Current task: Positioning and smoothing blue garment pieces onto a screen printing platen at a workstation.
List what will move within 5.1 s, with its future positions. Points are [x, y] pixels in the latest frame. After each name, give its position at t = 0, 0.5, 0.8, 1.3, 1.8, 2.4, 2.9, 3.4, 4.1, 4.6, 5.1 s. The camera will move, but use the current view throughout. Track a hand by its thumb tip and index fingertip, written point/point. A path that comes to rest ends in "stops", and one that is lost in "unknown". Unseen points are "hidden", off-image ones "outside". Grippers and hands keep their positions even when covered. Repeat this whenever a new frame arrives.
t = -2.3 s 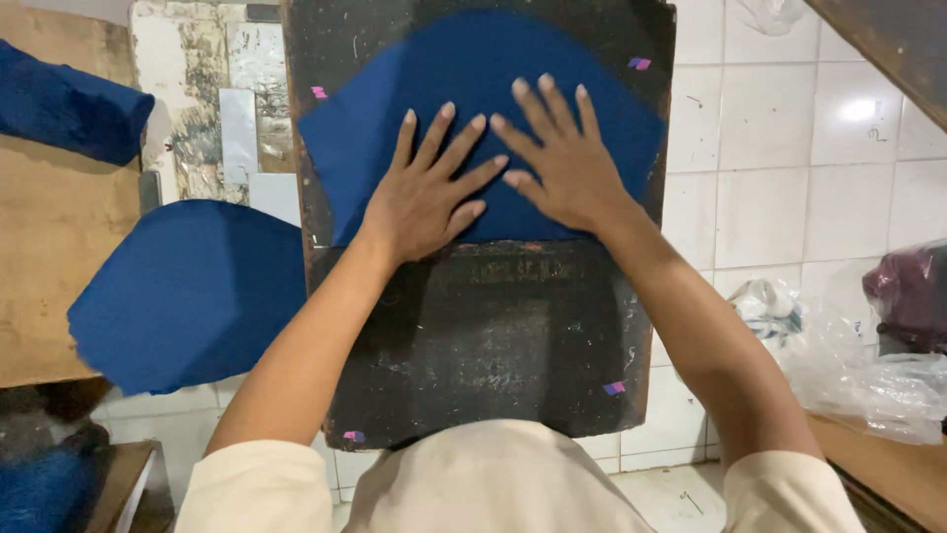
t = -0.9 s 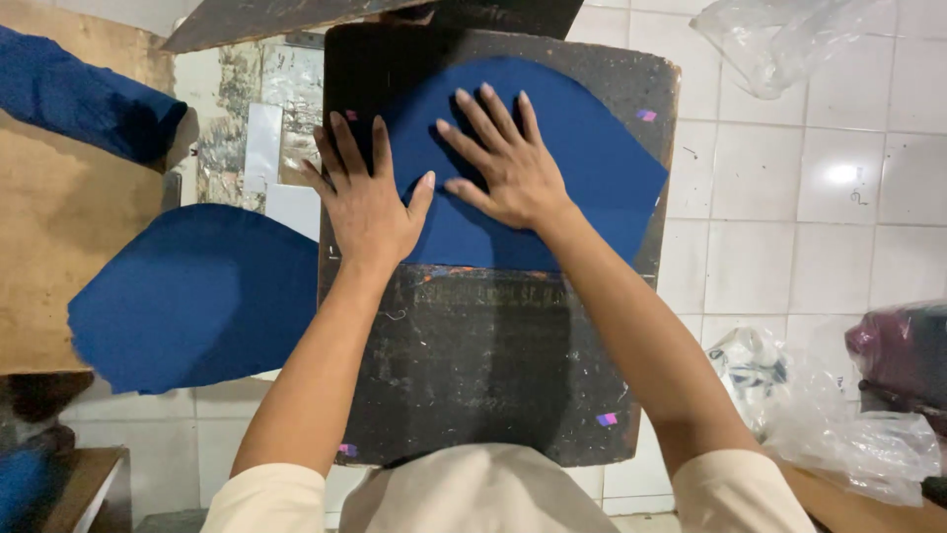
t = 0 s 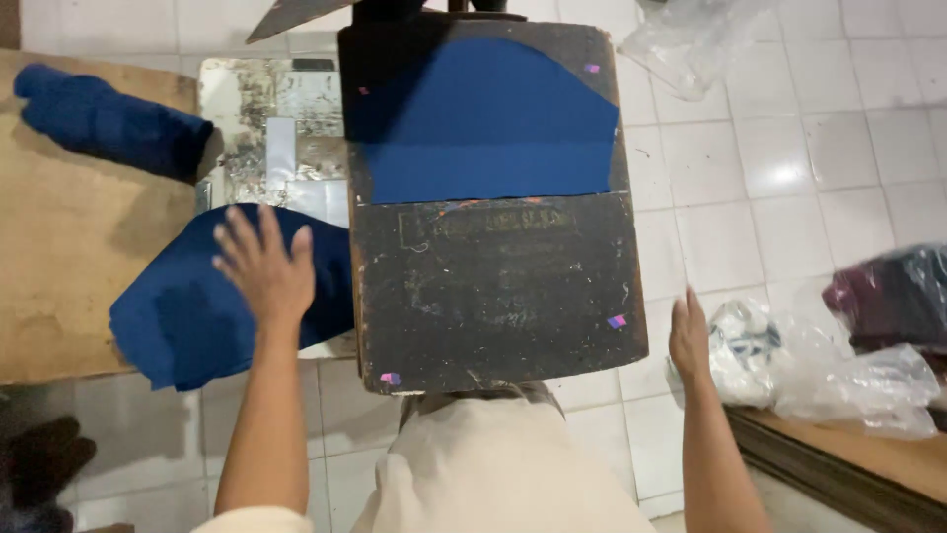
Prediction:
blue fabric sleeve piece: [222, 299] [222, 299] [222, 299] [222, 299] [222, 299] [235, 291] [233, 293] [235, 296] hidden hidden [294, 339]
left hand: [306, 234]/[264, 208] [406, 520]/[400, 524] [387, 487]/[377, 486] [339, 394]/[343, 391] [340, 327]/[330, 308] [341, 322]/[333, 309] [339, 322]/[332, 320] [304, 302]/[298, 295] unknown
right hand: [680, 300]/[686, 286] [579, 446]/[578, 441] [598, 377]/[595, 368] [539, 421]/[541, 421] [526, 419]/[528, 414] [510, 425]/[516, 423] [503, 413]/[515, 404] [561, 394]/[564, 393] [619, 300]/[629, 275] [612, 305]/[622, 268] [537, 330]/[536, 260]

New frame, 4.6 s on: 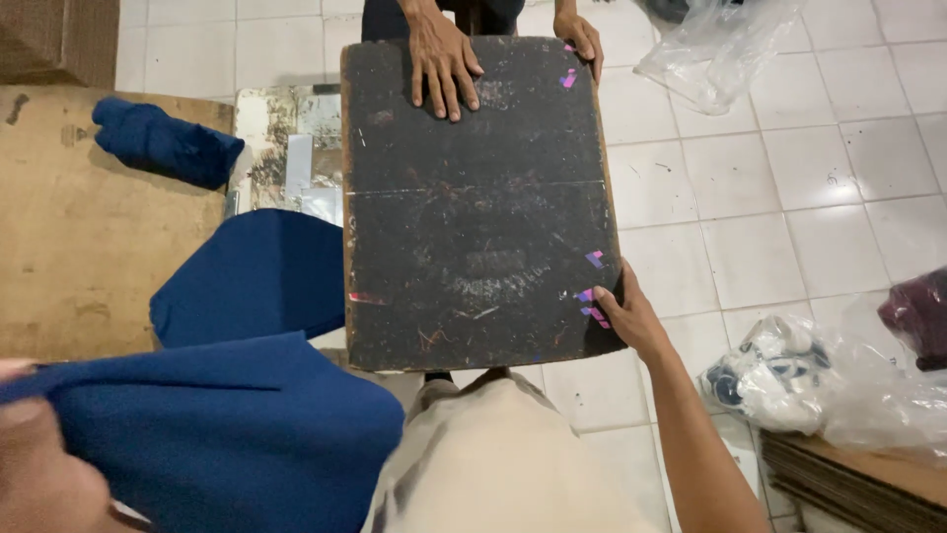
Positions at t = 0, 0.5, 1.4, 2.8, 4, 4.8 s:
blue fabric sleeve piece: hidden [271, 274] [574, 221] [479, 113] stops
right hand: [599, 287]/[612, 255] [491, 278]/[492, 218] [686, 172]/[691, 172] [594, 105]/[610, 95] [585, 166]/[596, 161] [593, 172]/[601, 173]

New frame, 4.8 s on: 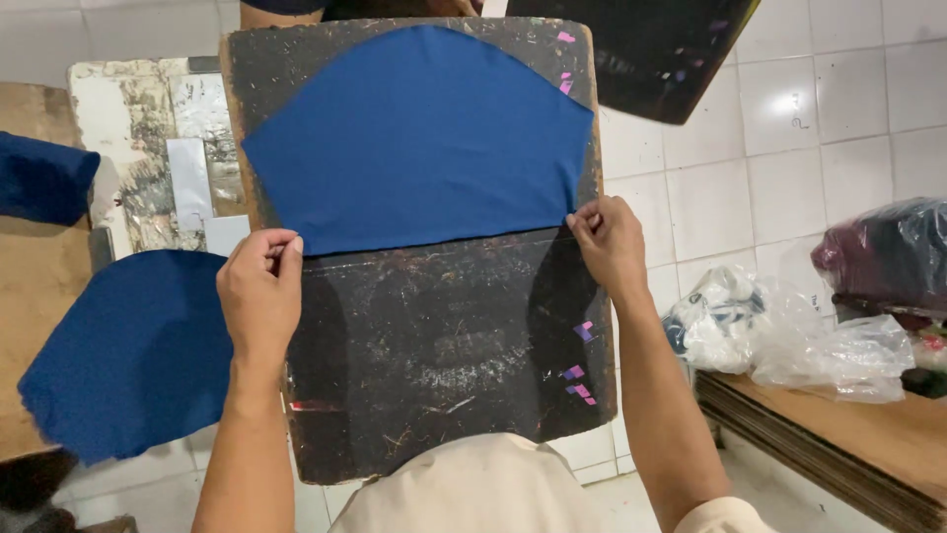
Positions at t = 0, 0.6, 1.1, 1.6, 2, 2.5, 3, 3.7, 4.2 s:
left hand: [292, 244]/[293, 239] [292, 248]/[293, 242] [297, 257]/[297, 253] [292, 261]/[294, 257] [293, 270]/[298, 264] [416, 257]/[402, 208] [419, 221]/[374, 164] [368, 181]/[308, 130] [352, 138]/[294, 96]
right hand: [573, 218]/[583, 218] [581, 219]/[583, 210] [582, 231]/[583, 225] [578, 228]/[583, 219] [556, 236]/[559, 220] [469, 285]/[462, 234] [492, 238]/[501, 175] [564, 156]/[587, 100] [397, 121]/[383, 65]

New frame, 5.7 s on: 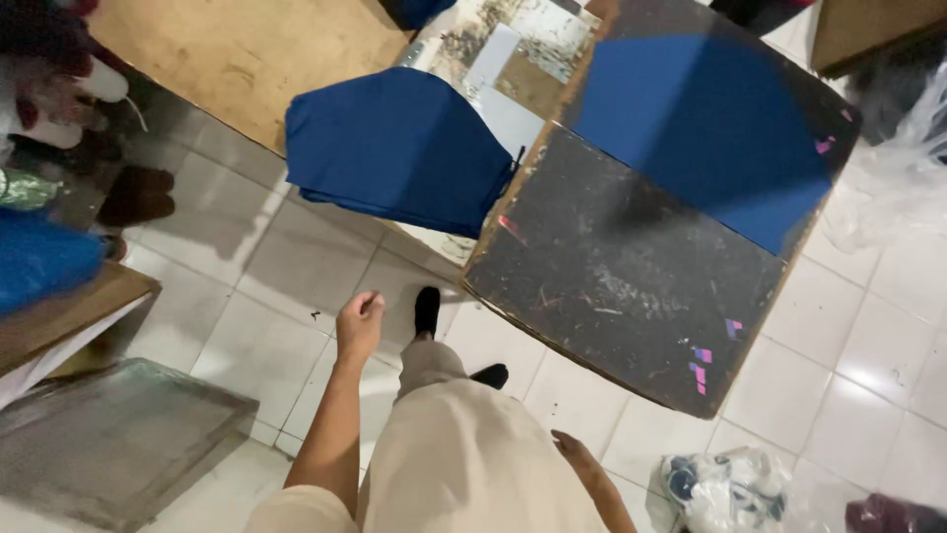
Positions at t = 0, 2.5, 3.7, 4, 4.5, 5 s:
blue fabric sleeve piece: [397, 145] [645, 224] [363, 231] [469, 201] [462, 192] [514, 191]
left hand: [377, 300]/[377, 296] outside [355, 240]/[322, 244] [531, 137]/[488, 142] [499, 132]/[466, 135] [640, 149]/[633, 135]
right hand: [553, 443]/[553, 431] outside [697, 176]/[708, 174] [729, 194]/[741, 202] [776, 265]/[785, 274] [800, 258]/[858, 249]

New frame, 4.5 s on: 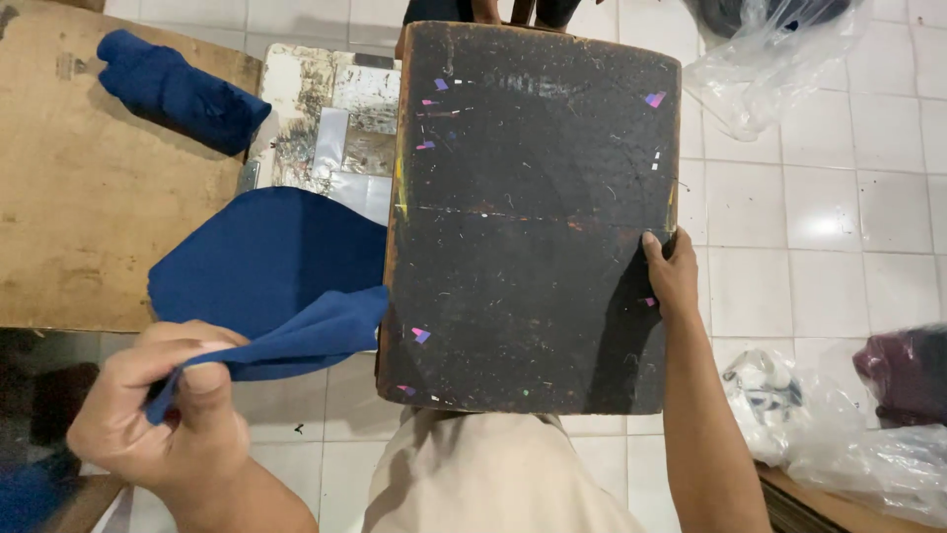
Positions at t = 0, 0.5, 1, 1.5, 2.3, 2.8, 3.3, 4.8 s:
blue fabric sleeve piece: [296, 338] [343, 341] [547, 268] [776, 148] [688, 142] [592, 47] [544, 103] [535, 119]
left hand: [210, 365]/[207, 352] [345, 333]/[343, 311] [549, 253]/[517, 164] [484, 189]/[484, 196] [491, 201]/[473, 208] outside [433, 122]/[437, 119] [427, 169]/[427, 162]
right hand: [650, 234]/[665, 234] [657, 232]/[705, 198] [610, 247]/[612, 207] [922, 65]/[945, 47] [889, 40]/[895, 37] [782, 37]/[777, 56] [679, 143]/[664, 152] [647, 191]/[658, 189]

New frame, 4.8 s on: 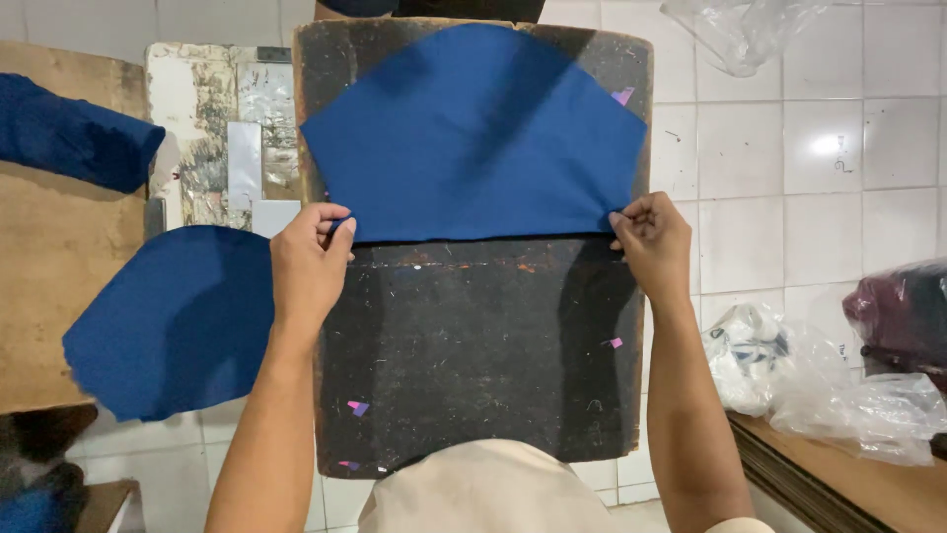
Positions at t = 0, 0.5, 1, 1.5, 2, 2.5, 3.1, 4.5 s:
blue fabric sleeve piece: [476, 142] [477, 152] [480, 154] [476, 158] [478, 158] [476, 157] [486, 162] [486, 162]
left hand: [347, 223]/[347, 214] [340, 231]/[341, 226] [341, 239]/[340, 235] [340, 242]/[341, 239] [341, 242]/[338, 240] [340, 249]/[339, 247] [473, 297]/[482, 246] [414, 311]/[396, 237]
right hand: [616, 215]/[630, 211] [617, 233]/[624, 226] [617, 242]/[623, 234] [619, 248]/[623, 241] [617, 245]/[623, 240] [618, 244]/[624, 238] [478, 298]/[492, 238] [541, 293]/[580, 245]

